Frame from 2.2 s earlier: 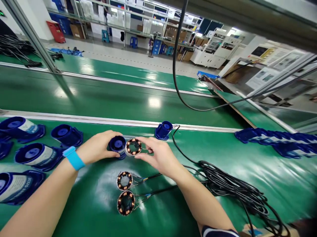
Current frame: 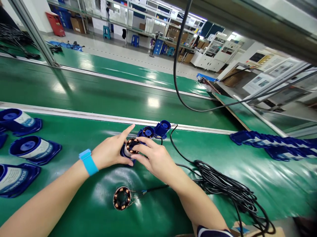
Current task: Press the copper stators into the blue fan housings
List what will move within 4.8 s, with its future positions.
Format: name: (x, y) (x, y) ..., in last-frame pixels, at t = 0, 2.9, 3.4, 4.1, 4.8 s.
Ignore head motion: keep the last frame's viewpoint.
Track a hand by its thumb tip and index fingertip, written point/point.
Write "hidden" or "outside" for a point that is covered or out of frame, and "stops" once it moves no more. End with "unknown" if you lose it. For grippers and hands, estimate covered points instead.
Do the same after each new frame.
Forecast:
blue fan housing: (130, 149) (146, 156) stops
blue fan housing: (35, 149) hidden (130, 179) (136, 183) (133, 186)
copper stator with black cable: (133, 146) (148, 153) stops
copper stator with black cable: (122, 198) (122, 198) (138, 181) (137, 180) (135, 184)
right hand: (135, 156)/(132, 151) (126, 190)/(130, 159) (137, 201)/(139, 170) (137, 206)/(136, 161) (124, 212)/(132, 172)

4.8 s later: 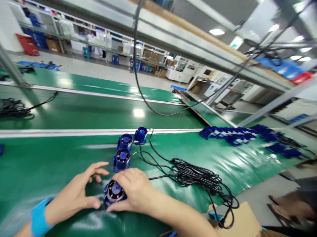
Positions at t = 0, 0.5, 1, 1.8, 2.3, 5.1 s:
bundle of black cables: (198, 175) (198, 175) (198, 175) (198, 175) (189, 172) hidden
right hand: (104, 221)/(113, 180) (110, 205)/(110, 192) (97, 218)/(110, 188) unknown

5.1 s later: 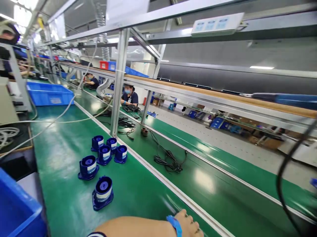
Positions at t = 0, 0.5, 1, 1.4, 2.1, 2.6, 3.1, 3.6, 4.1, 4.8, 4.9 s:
copper stator with black cable: (144, 132) (144, 132) (148, 135) (156, 138) (187, 170) (189, 172) (167, 165) (146, 188) outside outside outside
copper stator with black cable: (146, 130) (146, 130) (150, 133) (160, 136) (188, 168) (190, 170) (179, 168) (143, 176) (153, 232) outside outside

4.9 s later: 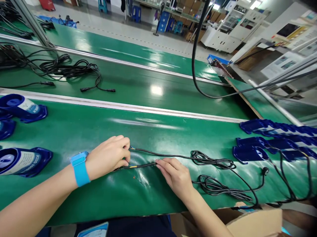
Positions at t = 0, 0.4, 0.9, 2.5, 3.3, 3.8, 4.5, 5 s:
copper stator with black cable: (126, 149) (117, 147) (121, 146) hidden (116, 146) stops
copper stator with black cable: hidden hidden hidden (51, 63) (100, 73) stops
copper stator with black cable: hidden hidden hidden outside outside outside (41, 58) (11, 45)
copper stator with black cable: hidden hidden hidden outside outside (3, 46) (10, 46) (10, 46)
left hand: (129, 162)/(126, 166) (119, 147)/(120, 143) (120, 145)/(123, 146) (109, 147)/(107, 142) (115, 151)/(112, 142) (108, 149)/(111, 144) (110, 160)/(113, 143) (106, 160)/(114, 145)
right hand: (160, 165)/(155, 161) (152, 145)/(146, 145) (129, 140)/(130, 144) (108, 84)/(109, 79) (103, 77)/(98, 69) (100, 79)/(103, 78) (47, 91)/(61, 90) (95, 57)/(92, 48)

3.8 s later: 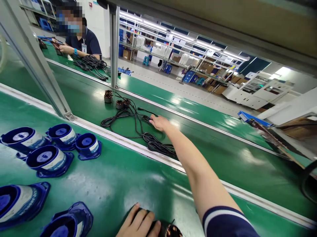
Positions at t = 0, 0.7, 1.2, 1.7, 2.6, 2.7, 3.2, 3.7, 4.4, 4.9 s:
copper stator with black cable: (126, 103) (126, 103) (126, 103) (126, 103) (126, 103) (126, 103) (126, 103) (126, 103) (126, 103) (192, 123)
copper stator with black cable: (119, 105) (127, 107) (132, 109) (137, 111) (150, 116) (151, 116) (163, 120) (176, 124) (168, 122) (179, 125)
copper stator with black cable: (108, 97) (117, 100) (117, 100) (117, 100) (147, 108) (148, 111) (161, 114) (177, 123) (166, 122) (184, 122)
left hand: (156, 233)/(160, 223) outside/(159, 218) outside/(160, 222) outside/(159, 217) unknown
right hand: (150, 121)/(151, 119) (110, 126)/(117, 125) (170, 115)/(168, 106) (130, 147)/(135, 142) (187, 124)/(181, 128) (183, 124)/(178, 125) (208, 114)/(213, 109) (278, 111)/(275, 106) (226, 187)/(219, 162) (262, 185)/(259, 181)

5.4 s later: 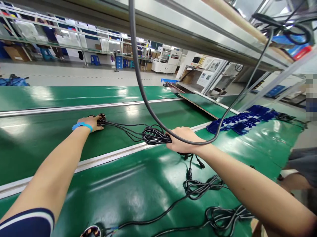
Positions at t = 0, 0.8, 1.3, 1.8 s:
copper stator with black cable: (102, 118) (108, 168) (112, 198) (112, 198)
copper stator with black cable: (101, 123) (110, 188) (112, 219) (112, 219)
copper stator with black cable: (97, 120) (98, 185) (96, 229) (96, 229)
right hand: (170, 142)/(171, 139) (208, 171)/(204, 160) (225, 175)/(213, 160) (215, 2)/(171, 44)

